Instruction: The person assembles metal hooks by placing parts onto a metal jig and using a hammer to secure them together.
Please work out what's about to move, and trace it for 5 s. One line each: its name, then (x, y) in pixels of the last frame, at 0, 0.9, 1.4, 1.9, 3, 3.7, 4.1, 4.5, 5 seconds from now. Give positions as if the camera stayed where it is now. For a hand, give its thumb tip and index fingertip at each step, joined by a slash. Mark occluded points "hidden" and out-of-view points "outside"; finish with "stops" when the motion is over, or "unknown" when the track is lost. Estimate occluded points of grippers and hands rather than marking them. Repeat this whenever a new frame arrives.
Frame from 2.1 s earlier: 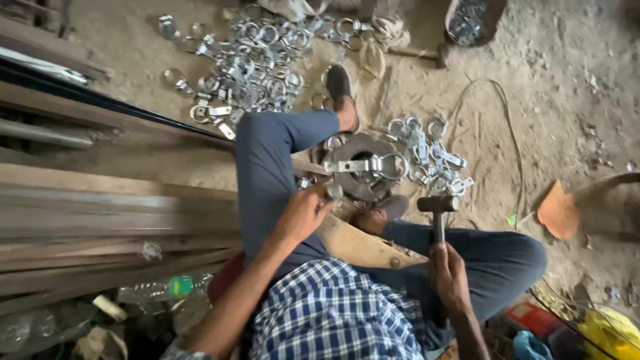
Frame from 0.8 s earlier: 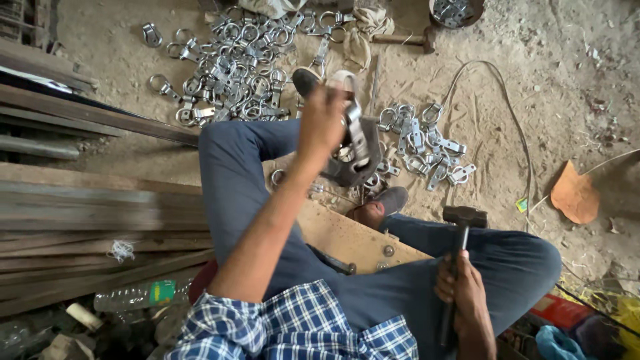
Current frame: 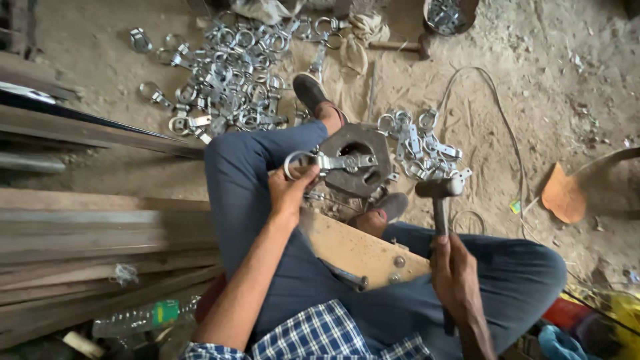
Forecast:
small steel sledge hammer: (441, 212) (401, 152) (416, 150) (412, 163) (412, 160) (411, 162) (394, 177) (394, 182) (398, 173)
left hand: (317, 168)/(314, 165) (322, 161)/(318, 159) (319, 157)/(322, 152) (325, 160)/(326, 154) (325, 158)/(325, 155) (329, 157)/(327, 153) (331, 157)/(324, 151) (329, 158)/(327, 146) (328, 156)/(328, 147)
right hand: (445, 235)/(435, 249) (410, 181)/(399, 198) (387, 168)/(404, 175) (390, 170)/(399, 181) (391, 170)/(397, 182) (397, 177)/(403, 180) (394, 204)/(404, 171) (394, 204)/(402, 174) (403, 201)/(407, 174)

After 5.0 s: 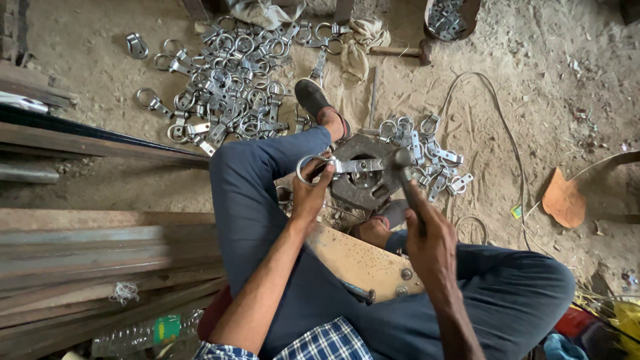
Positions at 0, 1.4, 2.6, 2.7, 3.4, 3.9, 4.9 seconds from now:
small steel sledge hammer: (406, 184) (447, 216) (438, 218) (441, 218) (427, 189) (483, 172) (412, 177)
metal ring hook with folded strap: (339, 167) (345, 166) (340, 192) (340, 190) (339, 173) (345, 173) (344, 172)
left hand: (332, 167)/(331, 157) (339, 165)/(336, 158) (330, 208)/(323, 178) (329, 205)/(323, 180) (325, 190)/(319, 167) (322, 185)/(324, 161) (323, 192)/(325, 166)
right hand: (411, 213)/(415, 185) (440, 245)/(456, 217) (424, 239)/(447, 215) (426, 239)/(448, 215) (428, 220)/(436, 191) (468, 209)/(486, 179) (423, 209)/(428, 174)

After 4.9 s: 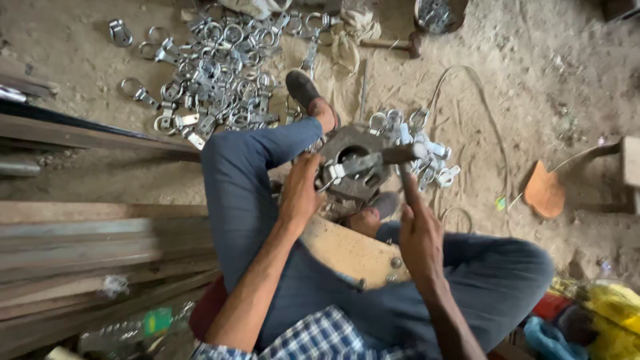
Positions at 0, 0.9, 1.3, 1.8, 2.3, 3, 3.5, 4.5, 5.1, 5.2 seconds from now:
small steel sledge hammer: (406, 176) (428, 186) (419, 168) (420, 205) (400, 210) (401, 208) (422, 181) (479, 184) (437, 196) (432, 200)
left hand: (317, 189)/(319, 164) (307, 163)/(308, 173) (310, 162)/(312, 170) (298, 160)/(315, 176) (322, 198)/(322, 187) (325, 193)/(316, 163) (326, 194)/(317, 156) (327, 197)/(320, 161) (325, 186)/(316, 165) (315, 169)/(311, 167)
right hand: (416, 208)/(422, 173) (430, 216)/(438, 184) (411, 195)/(422, 166) (421, 231)/(429, 204) (404, 238)/(407, 212) (405, 234)/(408, 207) (430, 216)/(435, 186) (455, 209)/(475, 190) (433, 227)/(447, 201) (428, 229)/(441, 202)

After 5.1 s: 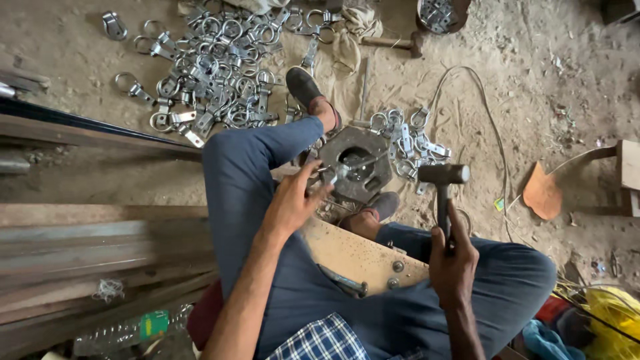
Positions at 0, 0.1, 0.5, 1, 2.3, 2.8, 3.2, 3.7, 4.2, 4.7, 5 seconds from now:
small steel sledge hammer: (442, 198) (437, 202) (451, 184) (429, 175) (414, 214) (414, 166) (373, 157) (405, 132) (397, 128) (390, 125) (392, 125)
metal ring hook with folded strap: (341, 172) (338, 160) (339, 163) (340, 170) (343, 169) (325, 148) (323, 150) (326, 149) (323, 150) (331, 144) (333, 145)
left hand: (327, 185)/(318, 163) (317, 168)/(313, 165) (309, 158)/(310, 161) (313, 159)/(311, 161) (315, 164)/(311, 166) (293, 145)/(293, 148) (294, 147)/(294, 148) (294, 147)/(295, 148) (293, 157)/(307, 156) (298, 153)/(311, 161) (301, 150)/(311, 162)
right hand: (437, 230)/(453, 203) (432, 232)/(447, 205) (446, 216)/(460, 187) (423, 207)/(433, 176) (416, 245)/(425, 216) (417, 200)/(428, 169) (384, 182)/(385, 151) (406, 168)/(415, 134) (384, 151)/(392, 142) stops

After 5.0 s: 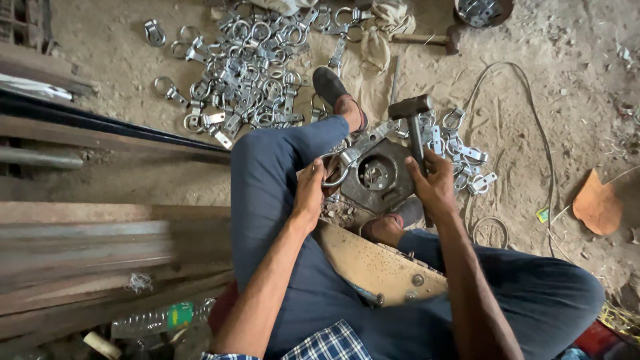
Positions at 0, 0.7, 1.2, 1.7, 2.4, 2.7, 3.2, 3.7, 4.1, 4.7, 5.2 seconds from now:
small steel sledge hammer: (415, 135) (418, 133) (428, 158) (427, 148) (435, 164) (443, 172) (465, 224) (469, 230) (419, 227) (399, 224) (399, 224)
metal ring hook with folded strap: (352, 155) (355, 154) (365, 160) (365, 160) (362, 164) (364, 182) (368, 185) (367, 182) (354, 168) (358, 185) (361, 204)
small flat metal spacer plate: hidden hidden hidden hidden hidden hidden hidden hidden hidden (396, 183) (399, 212)
left hand: (319, 160)/(330, 171) (320, 161)/(328, 175) (331, 165)/(334, 179) (334, 166)/(340, 175) (328, 166)/(330, 169) (330, 173)/(331, 175) (336, 175)/(335, 178) (335, 176)/(334, 180) (317, 167)/(326, 176) (320, 173)/(333, 183) (330, 176)/(343, 179)
right hand: (406, 159)/(413, 152) (409, 155)/(412, 152) (416, 176)/(421, 177) (416, 159)/(421, 157) (415, 175)/(417, 177) (431, 180)/(442, 177) (443, 234)/(456, 207) (447, 235)/(462, 209) (417, 243)/(439, 210) (452, 199)/(434, 191) (411, 210)/(413, 214)

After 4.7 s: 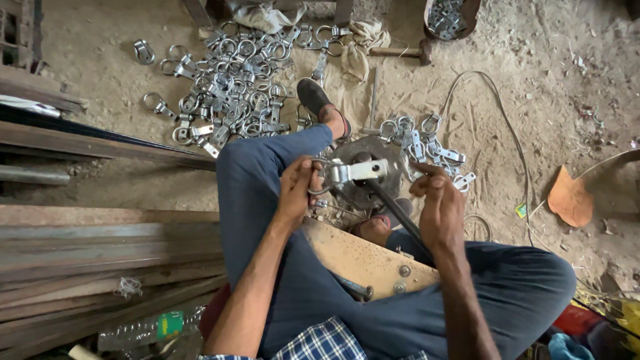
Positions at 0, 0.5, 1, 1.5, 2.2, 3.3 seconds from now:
metal ring hook with folded strap: (343, 173) (347, 187) (352, 196) (352, 202) (316, 170) (316, 172)
small flat metal spacer plate: (378, 168) (382, 192) (372, 198) (381, 202) (401, 190) (396, 195)
left hand: (307, 163)/(320, 172) (316, 163)/(328, 168) (363, 207)/(361, 185) (365, 214)/(355, 194) (322, 169)/(322, 168) (323, 169)/(322, 173)
right hand: (428, 176)/(413, 173) (393, 187)/(395, 193) (383, 190)/(387, 203) (393, 186)/(393, 219) (417, 181)/(397, 209) (411, 191)/(385, 206)

